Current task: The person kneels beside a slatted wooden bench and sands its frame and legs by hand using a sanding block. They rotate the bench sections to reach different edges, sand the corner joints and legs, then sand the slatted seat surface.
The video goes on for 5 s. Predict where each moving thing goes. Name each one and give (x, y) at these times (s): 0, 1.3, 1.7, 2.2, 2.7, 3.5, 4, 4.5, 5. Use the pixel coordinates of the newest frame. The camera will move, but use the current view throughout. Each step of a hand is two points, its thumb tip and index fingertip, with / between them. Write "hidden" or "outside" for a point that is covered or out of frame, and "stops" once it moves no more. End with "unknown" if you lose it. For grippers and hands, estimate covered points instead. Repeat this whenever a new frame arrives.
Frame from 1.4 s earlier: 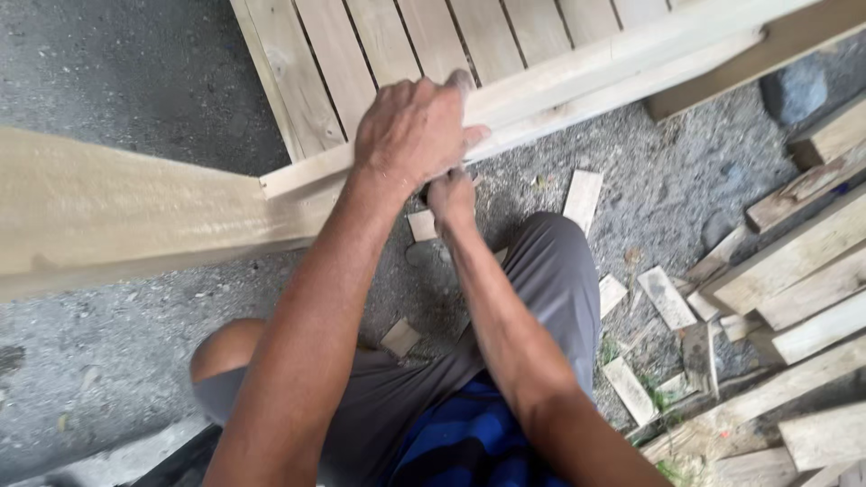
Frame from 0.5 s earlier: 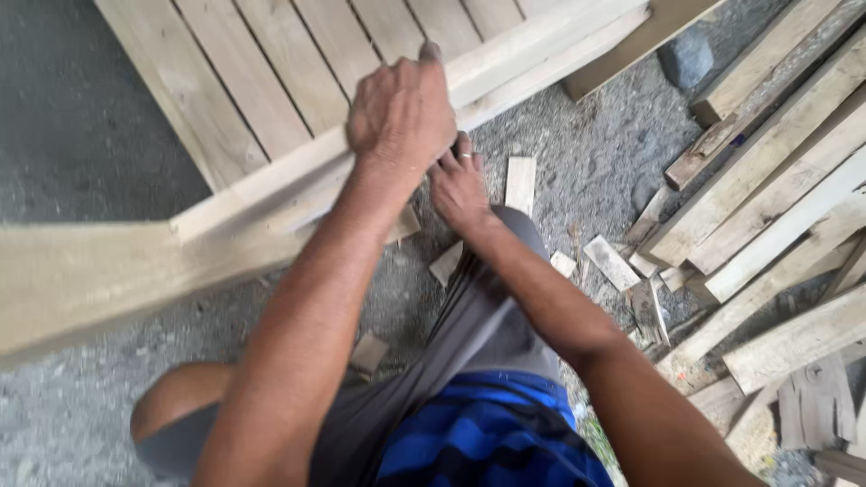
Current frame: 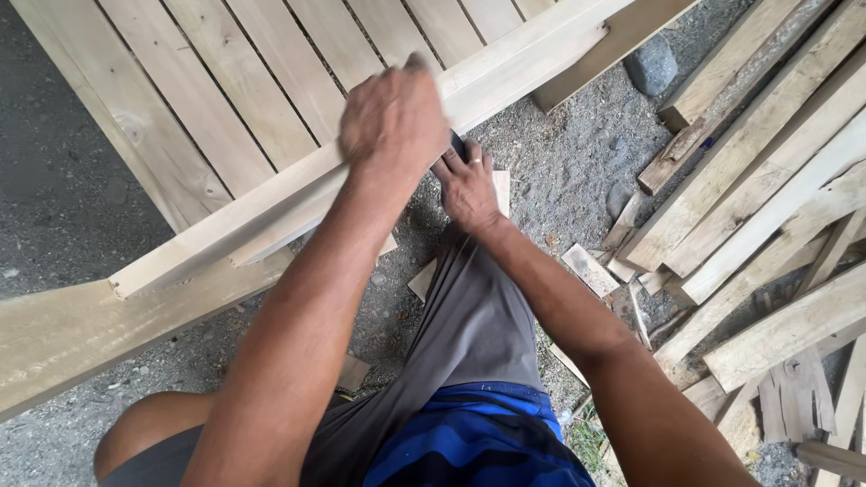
dark folded sandpaper: (457, 146) hidden (602, 47) (595, 47) (584, 63) hidden hidden (630, 58) (622, 46)
left hand: (423, 98)/(401, 71) (447, 90)/(428, 83) (462, 100)/(423, 71) (459, 102)/(411, 57) (455, 101)/(414, 79) (558, 36)/outside outside outside outside
right hand: (476, 151)/(442, 119) (564, 42)/(571, 15) (550, 35)/(555, 17) (542, 30)/(550, 14) (531, 22)/(537, 7) (521, 68)/(527, 40) (551, 75)/(556, 55) (639, 66)/(621, 66) (606, 63)/(629, 36)

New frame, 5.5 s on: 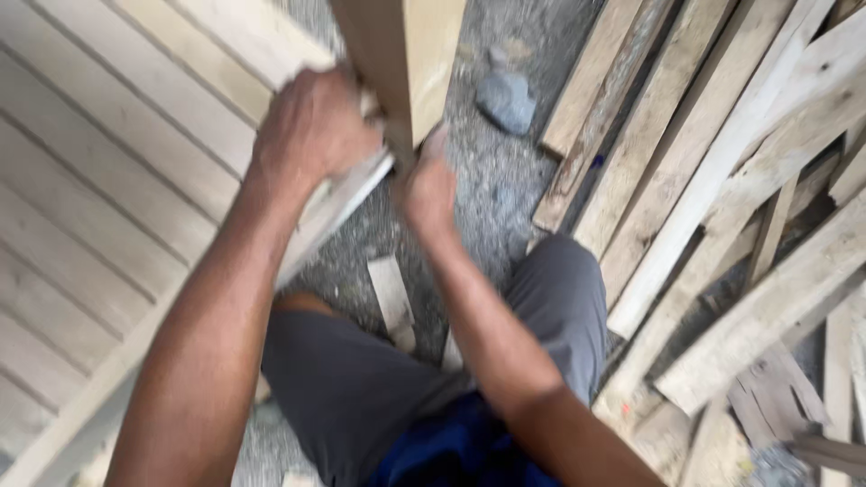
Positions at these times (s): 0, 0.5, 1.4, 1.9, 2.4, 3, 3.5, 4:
dark folded sandpaper: (425, 143) (423, 139) (424, 149) (417, 156) (426, 122) (424, 122) (421, 156) (473, 159)
right hand: (418, 153)/(423, 135) (418, 153)/(445, 106) (425, 162)/(429, 135) (418, 164)/(428, 127) (425, 151)/(436, 100) (413, 142)/(441, 93) (406, 166)/(440, 138) (487, 144)/(475, 133)

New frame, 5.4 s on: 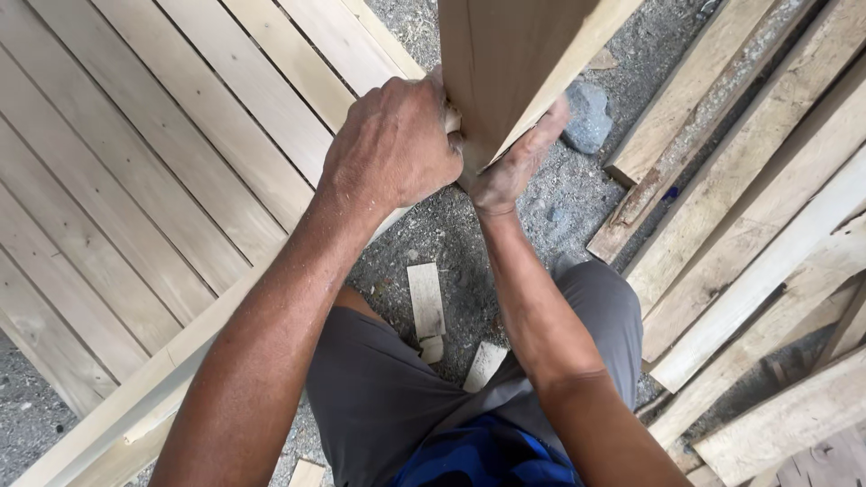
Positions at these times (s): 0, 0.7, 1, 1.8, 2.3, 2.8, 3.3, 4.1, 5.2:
dark folded sandpaper: hidden hidden hidden hidden hidden hidden hidden (520, 204) (465, 188)
right hand: (531, 141)/(530, 96) (539, 132)/(534, 87) (532, 137)/(537, 87) (532, 133)/(542, 83) (530, 129)/(541, 77) (545, 109)/(537, 63) (542, 113)/(553, 46) (536, 152)/(505, 149) (454, 186)/(512, 158)

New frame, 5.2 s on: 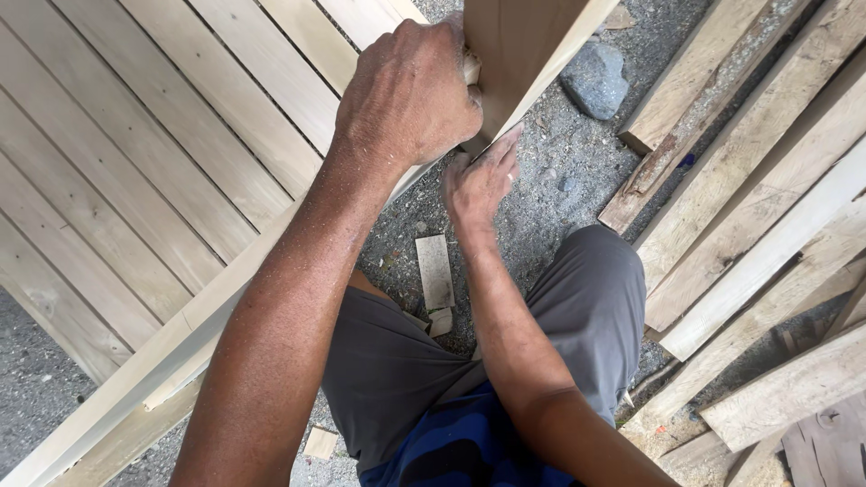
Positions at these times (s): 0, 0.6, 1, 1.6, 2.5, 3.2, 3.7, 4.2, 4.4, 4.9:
dark folded sandpaper: (479, 152) (481, 154) (483, 155) (507, 110) (526, 115) (512, 130) (527, 112) (535, 98) outside outside
right hand: (467, 150)/(528, 118) (477, 146)/(513, 116) (471, 153)/(519, 110) (490, 129)/(552, 100) (530, 107)/(587, 39) (506, 145)/(527, 80) (524, 130)/(530, 62) (537, 85)/(577, 4) outside outside

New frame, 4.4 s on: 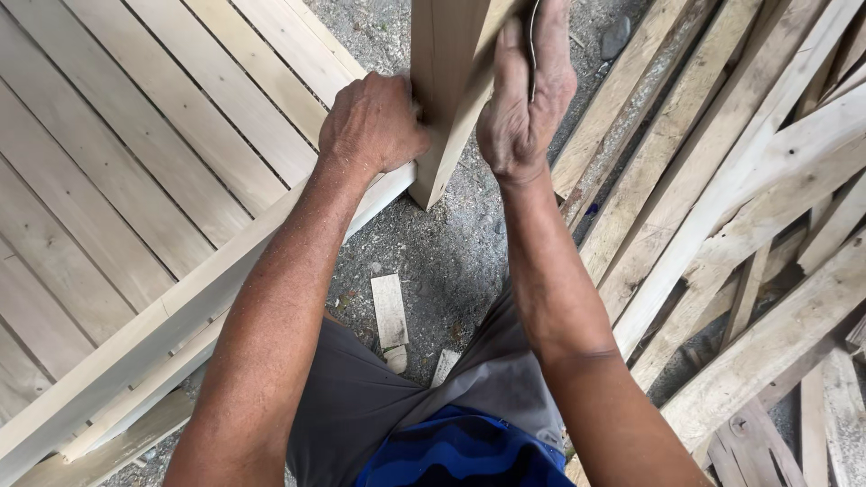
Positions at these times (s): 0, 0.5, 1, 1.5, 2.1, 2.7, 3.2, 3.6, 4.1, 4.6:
dark folded sandpaper: (529, 43) (514, 51) (519, 48) (494, 101) (475, 142) (400, 56) (463, 63) outside (457, 12) (449, 46)
left hand: (419, 132)/(400, 115) (423, 131)/(403, 120) (416, 138)/(404, 117) (425, 130)/(406, 119) (408, 113)/(398, 88) (411, 76)/(422, 28) (510, 22)/outside (517, 30)/outside (487, 1)/outside (485, 16)/outside
right hand: (497, 73)/(530, 16) (510, 40)/outside (520, 47)/outside (568, 9)/outside (488, 136)/(487, 107) (488, 143)/(465, 84) unknown

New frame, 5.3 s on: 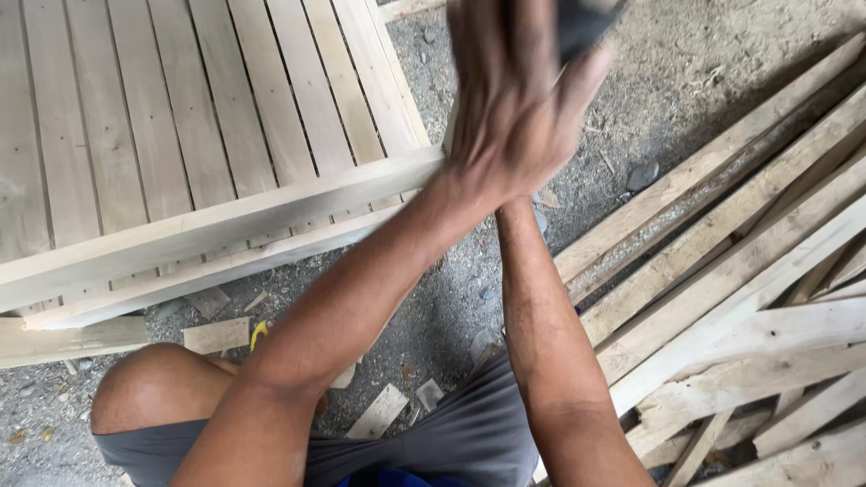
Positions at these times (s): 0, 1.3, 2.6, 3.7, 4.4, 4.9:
dark folded sandpaper: (582, 22) (493, 108) (477, 131) (466, 142) (496, 89) (515, 90)
left hand: (571, 93)/(542, 14) (502, 118)/(462, 57) (509, 126)/(479, 115) (505, 121)/(473, 100) (513, 107)/(484, 84) (491, 111)/(471, 108)
right hand: (514, 112)/(511, 80) (491, 108)/(505, 96) (504, 116)/(526, 90) (510, 111)/(535, 75) (533, 126)/(560, 95) (510, 118)/(524, 123)

